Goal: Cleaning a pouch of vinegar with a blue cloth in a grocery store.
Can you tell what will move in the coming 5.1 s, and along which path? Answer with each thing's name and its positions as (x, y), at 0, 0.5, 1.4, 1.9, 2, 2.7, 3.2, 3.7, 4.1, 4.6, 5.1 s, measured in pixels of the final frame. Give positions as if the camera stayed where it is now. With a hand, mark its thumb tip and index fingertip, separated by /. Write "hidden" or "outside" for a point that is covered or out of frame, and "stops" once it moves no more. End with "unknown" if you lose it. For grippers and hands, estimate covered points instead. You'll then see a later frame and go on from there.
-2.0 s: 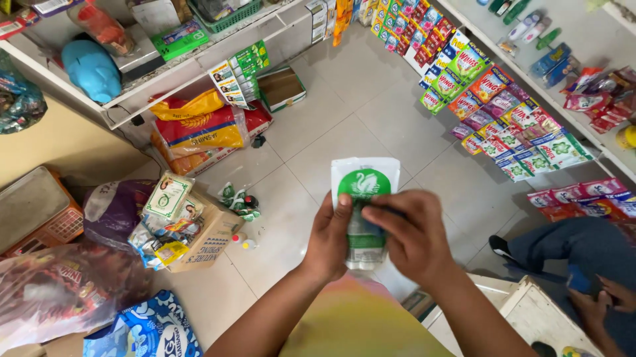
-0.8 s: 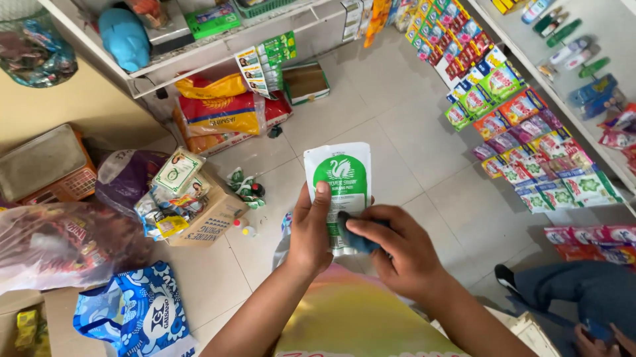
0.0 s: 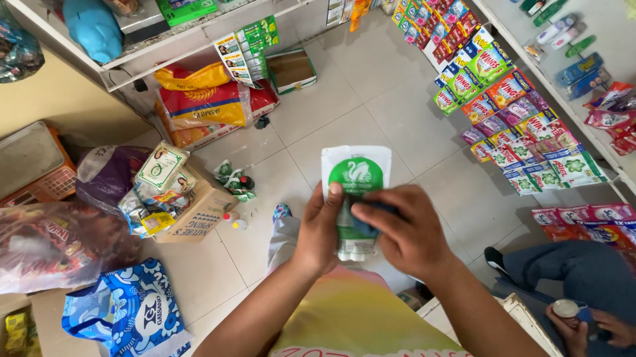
dark blue cloth: (368, 217) (398, 188) (373, 215) (367, 222) (366, 224) (353, 238) (350, 239) (357, 239) (356, 232) (405, 215) (396, 219)
green and white vinegar pouch: (356, 201) (358, 202) (332, 168) (331, 169) (336, 173) (350, 184) (360, 185) (358, 185) (366, 184) (360, 182) (369, 183)
left hand: (329, 185)/(348, 177) (334, 188)/(353, 177) (307, 153)/(334, 145) (306, 159)/(326, 149) (311, 162)/(331, 151) (325, 172)/(350, 165) (324, 172)/(371, 173) (314, 169)/(360, 166) (310, 171)/(366, 165) (327, 179)/(358, 162) (343, 191)/(369, 165)
right hand: (382, 221)/(357, 210) (393, 193)/(394, 167) (391, 223)/(370, 203) (378, 228)/(356, 221) (379, 230)/(354, 222) (368, 243)/(342, 230) (363, 248)/(345, 231) (374, 248)/(353, 232) (359, 241)/(353, 224) (389, 226)/(399, 199) (386, 223)/(401, 194)

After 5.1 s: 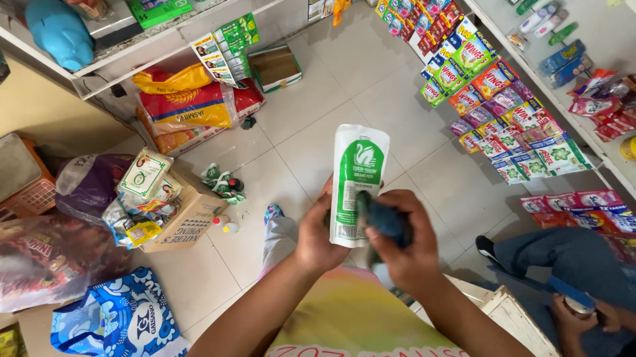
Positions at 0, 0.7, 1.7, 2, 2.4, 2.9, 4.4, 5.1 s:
dark blue cloth: (385, 220) (341, 244) (344, 228) (331, 259) (355, 223) (349, 226) (349, 238) (347, 225)
green and white vinegar pouch: (357, 185) (358, 184) (354, 187) (346, 187) (350, 193) stops
left hand: (331, 194)/(356, 167) (327, 186)/(362, 170) (320, 189)/(354, 169) (313, 187)/(348, 173) (316, 192)/(353, 174) (317, 195)/(349, 174) (311, 196)/(344, 184) (314, 198)/(347, 177)
right hand: (375, 225)/(389, 195) (345, 251)/(333, 239) (364, 238)/(343, 219) (350, 263)/(325, 256) (369, 235)/(344, 228) (370, 236)/(341, 232) (355, 253)/(337, 222) (352, 240)/(342, 209)

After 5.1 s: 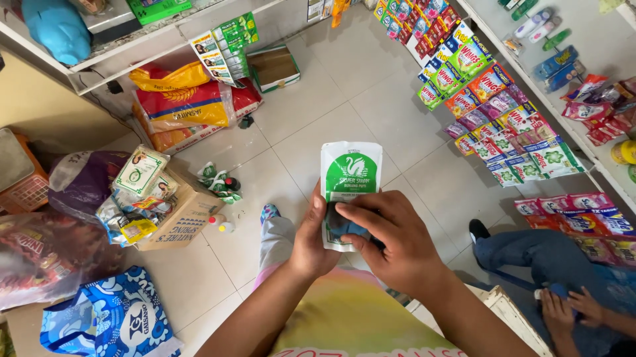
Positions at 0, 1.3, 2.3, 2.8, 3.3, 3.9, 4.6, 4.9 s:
dark blue cloth: (347, 222) (366, 165) (385, 191) (303, 208) (290, 220) (325, 226) (317, 214) (312, 206)
green and white vinegar pouch: (350, 195) (364, 215) (347, 239) (292, 250) (282, 262) (286, 259) (309, 260) (313, 233)
left hand: (314, 194)/(347, 174) (362, 251)/(362, 174) (323, 258)/(346, 179) (264, 265)/(313, 192) (250, 269)/(315, 209) (248, 267)/(301, 197) (272, 247)/(330, 206) (268, 205)/(322, 188)
right hand: (351, 237)/(342, 206) (371, 175)/(365, 154) (383, 202)/(386, 185) (313, 221)/(296, 203) (298, 234)/(284, 211) (331, 240)/(322, 216) (323, 224)/(314, 202) (314, 214)/(312, 189)

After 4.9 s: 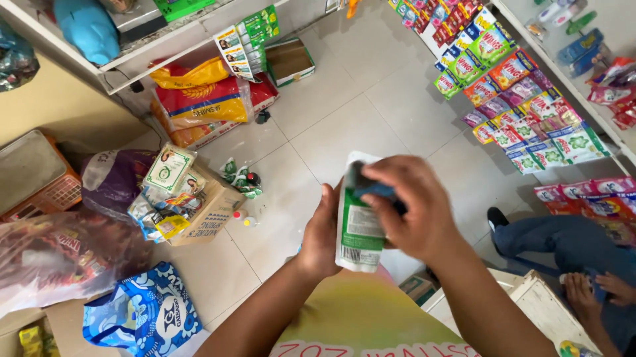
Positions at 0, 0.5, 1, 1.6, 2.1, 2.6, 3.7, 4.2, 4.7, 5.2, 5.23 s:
dark blue cloth: (369, 185) (335, 228) (348, 175) (324, 228) (330, 249) (339, 239) (361, 191) (367, 207) (386, 163) (372, 202) (373, 201)
green and white vinegar pouch: (363, 214) (352, 185) (359, 205) (334, 180) (337, 181) (336, 182) (354, 207) (340, 195) (357, 204) (345, 192) (347, 194)
left hand: (319, 188)/(367, 171) (310, 167)/(365, 163) (316, 180)/(369, 180) (290, 159)/(342, 149) (297, 168)/(347, 148) (312, 160)/(356, 160) (327, 180)/(372, 181) (316, 175)/(360, 176) (359, 203)/(369, 179) (337, 201)/(357, 174) (339, 202)/(360, 174)
right hand: (370, 194)/(370, 168) (342, 243)/(329, 223) (355, 185)/(350, 159) (326, 263)/(315, 246) (333, 266)/(324, 252) (341, 255)/(325, 249) (358, 207)/(351, 188) (362, 218)/(366, 189) (379, 169)/(387, 145) (367, 212)/(371, 184) (368, 209)/(373, 182)

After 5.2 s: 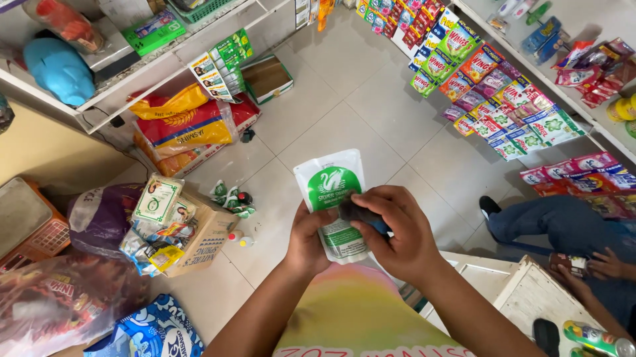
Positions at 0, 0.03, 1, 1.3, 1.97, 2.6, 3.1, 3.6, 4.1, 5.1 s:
dark blue cloth: (362, 214) (362, 214) (358, 191) (376, 190) (374, 195) (381, 187) (389, 175) (379, 215) (381, 197) (371, 221)
green and white vinegar pouch: (335, 206) (337, 208) (357, 228) (359, 228) (356, 230) (363, 206) (376, 205) (344, 183) (367, 205) (326, 199)
left hand: (328, 216)/(345, 187) (329, 217)/(347, 187) (354, 240)/(369, 210) (354, 238)/(364, 194) (351, 240)/(365, 195) (357, 218)/(363, 172) (354, 181)/(373, 170) (319, 165)/(343, 155) (341, 179)/(368, 176) (304, 184)/(313, 175)
right hand: (358, 224)/(358, 197) (359, 221)/(359, 195) (361, 200)/(356, 181) (374, 197)/(374, 179) (370, 202)/(367, 184) (382, 194)/(378, 177) (390, 184)/(384, 166) (375, 226)/(368, 203) (378, 206)/(375, 183) (365, 228)/(353, 205)

